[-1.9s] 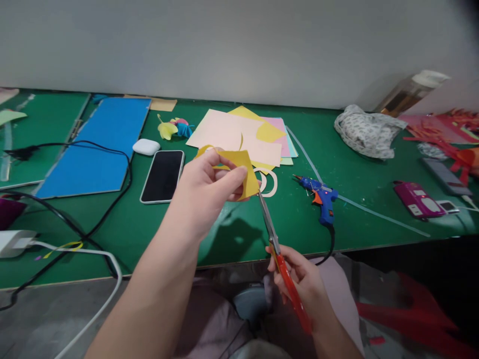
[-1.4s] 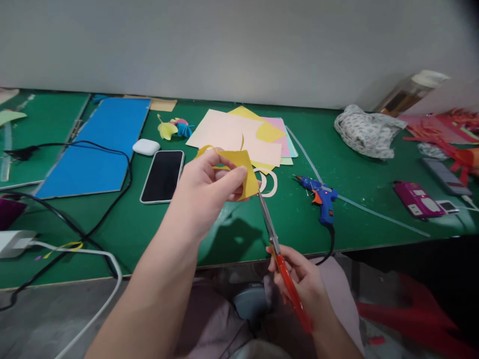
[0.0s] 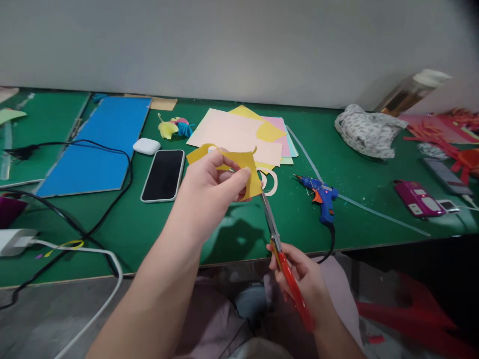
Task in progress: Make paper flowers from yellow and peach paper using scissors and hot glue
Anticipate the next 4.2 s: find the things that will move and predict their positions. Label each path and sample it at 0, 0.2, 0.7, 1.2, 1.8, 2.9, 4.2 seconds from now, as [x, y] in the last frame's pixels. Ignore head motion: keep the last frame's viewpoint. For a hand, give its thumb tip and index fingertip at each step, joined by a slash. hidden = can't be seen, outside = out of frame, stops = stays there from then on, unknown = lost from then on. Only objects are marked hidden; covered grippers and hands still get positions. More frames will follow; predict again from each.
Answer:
yellow paper piece with cutouts: [245, 172] [246, 171] [246, 172] [248, 174] [248, 174] [257, 171] [261, 171]
left hand: [252, 169]/[245, 173] [250, 170]/[244, 174] [250, 171]/[243, 174] [253, 175]/[244, 176] [253, 174]/[245, 175] [266, 181]/[253, 180] [269, 181]/[256, 170]

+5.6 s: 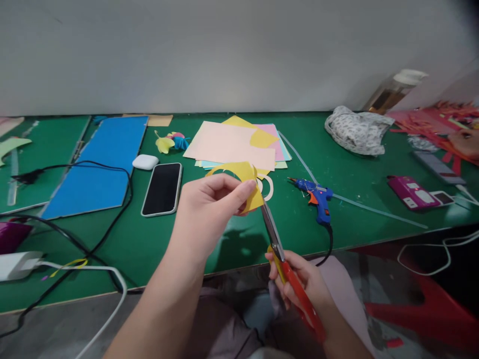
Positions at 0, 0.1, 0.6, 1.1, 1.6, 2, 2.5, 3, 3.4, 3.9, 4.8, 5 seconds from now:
yellow paper piece with cutouts: [246, 178] [246, 179] [247, 178] [252, 181] [252, 181] [252, 181] [252, 180] [256, 181] [260, 183] [244, 178] stops
left hand: [253, 185]/[248, 199] [253, 186]/[249, 200] [252, 184]/[248, 198] [257, 188]/[252, 203] [258, 188]/[254, 204] [258, 187]/[254, 204] [258, 186]/[255, 201] [257, 187]/[257, 198] [260, 189]/[259, 203] [250, 182]/[246, 194] stops
right hand: [279, 282]/[267, 258] [280, 283]/[267, 258] [275, 283]/[267, 258] [277, 278]/[266, 255] [273, 276]/[265, 255] [268, 277]/[266, 255] [268, 278]/[267, 257] [267, 278]/[267, 256] [281, 277]/[267, 250] [270, 284]/[266, 258] [268, 280]/[265, 257] [267, 280]/[265, 258]

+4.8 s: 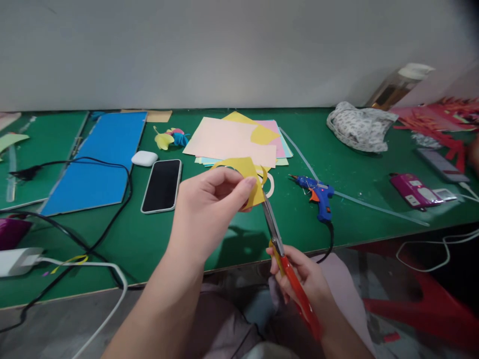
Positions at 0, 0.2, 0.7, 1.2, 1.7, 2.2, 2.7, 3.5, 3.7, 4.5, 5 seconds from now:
yellow paper piece with cutouts: [248, 177] [248, 177] [248, 176] [253, 180] [255, 181] [255, 181] [255, 180] [258, 182] [259, 183] [261, 184] [257, 182]
left hand: [254, 181]/[249, 192] [253, 181]/[250, 190] [252, 182]/[249, 193] [257, 185]/[252, 199] [259, 188]/[255, 202] [259, 187]/[256, 201] [259, 186]/[257, 200] [262, 191]/[258, 203] [263, 192]/[261, 205] [262, 187]/[261, 202] [257, 184]/[254, 195]
right hand: [268, 277]/[265, 254] [267, 277]/[266, 255] [268, 275]/[267, 256] [271, 277]/[266, 253] [272, 274]/[266, 251] [271, 272]/[266, 252] [269, 272]/[267, 252] [271, 273]/[266, 251] [271, 270]/[266, 249] [277, 269]/[266, 249] [280, 275]/[267, 253]

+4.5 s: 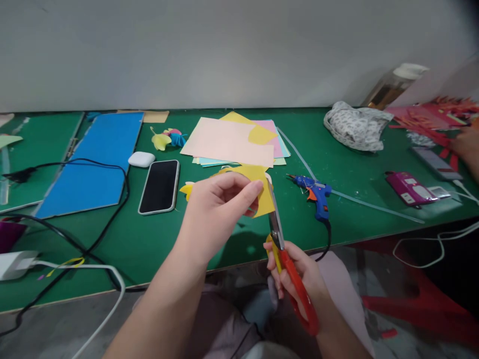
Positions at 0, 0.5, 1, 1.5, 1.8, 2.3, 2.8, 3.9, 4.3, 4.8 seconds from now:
yellow paper piece with cutouts: [258, 183] [254, 182] [248, 178] [241, 173] [245, 176] [245, 175] [246, 176] [251, 180] stops
red-handled scissors: [280, 246] [281, 250] [280, 251] [280, 256] [280, 256] [281, 255] [281, 255] [281, 253] stops
left hand: [259, 187]/[258, 201] [254, 183]/[251, 195] [249, 180]/[246, 193] [241, 175]/[239, 187] [246, 178]/[244, 190] [250, 180]/[247, 192] [248, 179]/[246, 193] [253, 183]/[250, 196] [257, 186]/[255, 199] [255, 185]/[254, 198]
right hand: [275, 268]/[264, 249] [278, 274]/[265, 252] [273, 275]/[266, 254] [271, 286]/[265, 261] [272, 280]/[266, 259] [277, 266]/[268, 258] [271, 276]/[265, 259] [271, 278]/[266, 256] [272, 275]/[266, 252] [269, 273]/[266, 254]

